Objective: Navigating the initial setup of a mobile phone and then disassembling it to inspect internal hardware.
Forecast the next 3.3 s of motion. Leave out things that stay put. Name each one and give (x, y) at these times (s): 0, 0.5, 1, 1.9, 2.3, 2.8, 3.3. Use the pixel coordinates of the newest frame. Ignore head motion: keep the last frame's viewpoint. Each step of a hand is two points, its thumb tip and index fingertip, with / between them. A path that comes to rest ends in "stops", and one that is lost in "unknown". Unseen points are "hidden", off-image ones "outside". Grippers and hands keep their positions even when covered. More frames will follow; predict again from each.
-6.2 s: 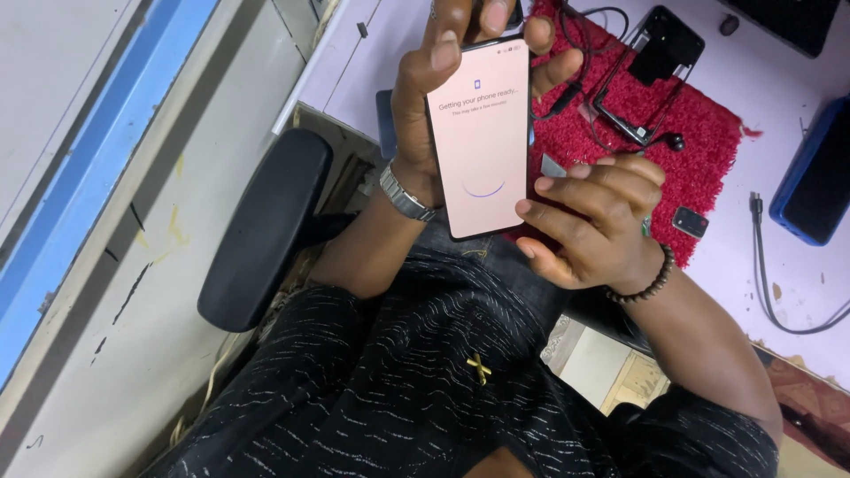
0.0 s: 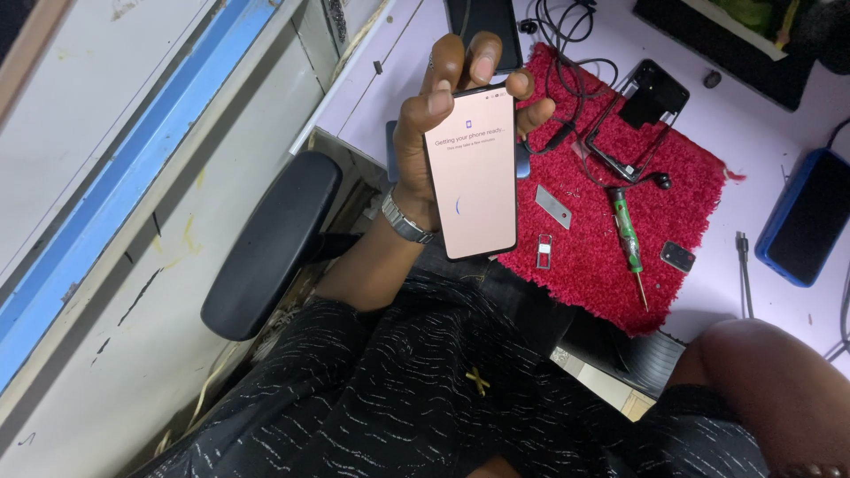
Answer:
left hand: (451, 102)/(446, 99) (450, 103)/(444, 99) (457, 101)/(454, 97) (453, 103)/(451, 97) (454, 89)/(474, 67) (457, 93)/(481, 62) (449, 87)/(471, 65)

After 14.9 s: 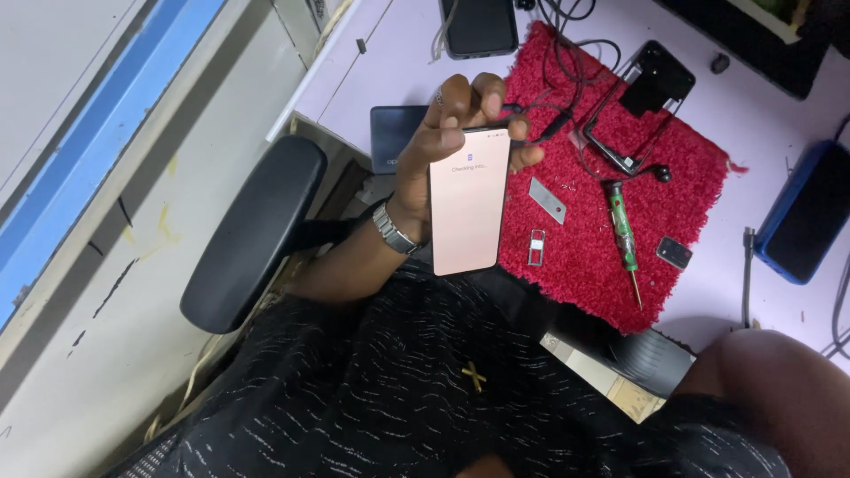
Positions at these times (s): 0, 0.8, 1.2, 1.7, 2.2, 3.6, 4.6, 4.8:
left hand: (461, 140)/(456, 131) (443, 130)/(440, 124) (460, 145)/(457, 139) (466, 147)/(460, 142) (464, 147)/(459, 142) (459, 148)/(458, 138) (468, 151)/(462, 143) (467, 152)/(463, 142)

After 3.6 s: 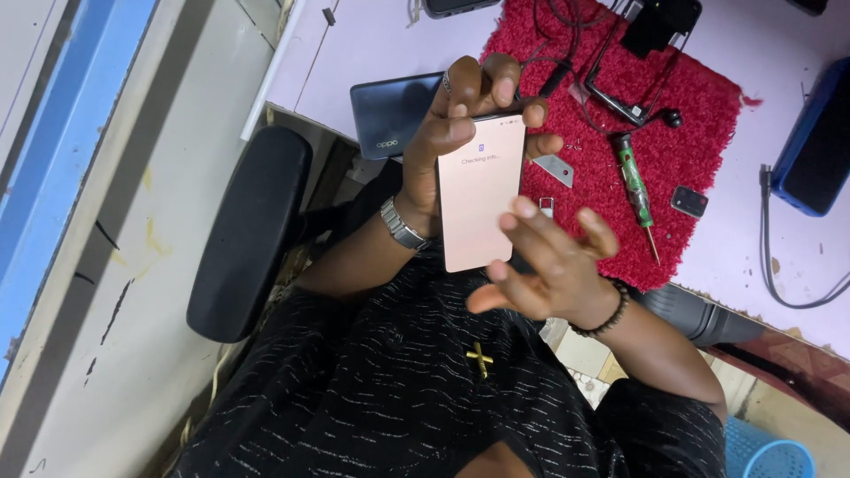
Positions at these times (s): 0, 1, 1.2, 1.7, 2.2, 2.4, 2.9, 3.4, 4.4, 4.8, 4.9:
right hand: (467, 310)/(497, 260) (529, 249)/(572, 234) (528, 242)/(577, 235) (546, 219)/(589, 244) (544, 219)/(588, 247) (543, 219)/(587, 246) (539, 221)/(583, 243) stops

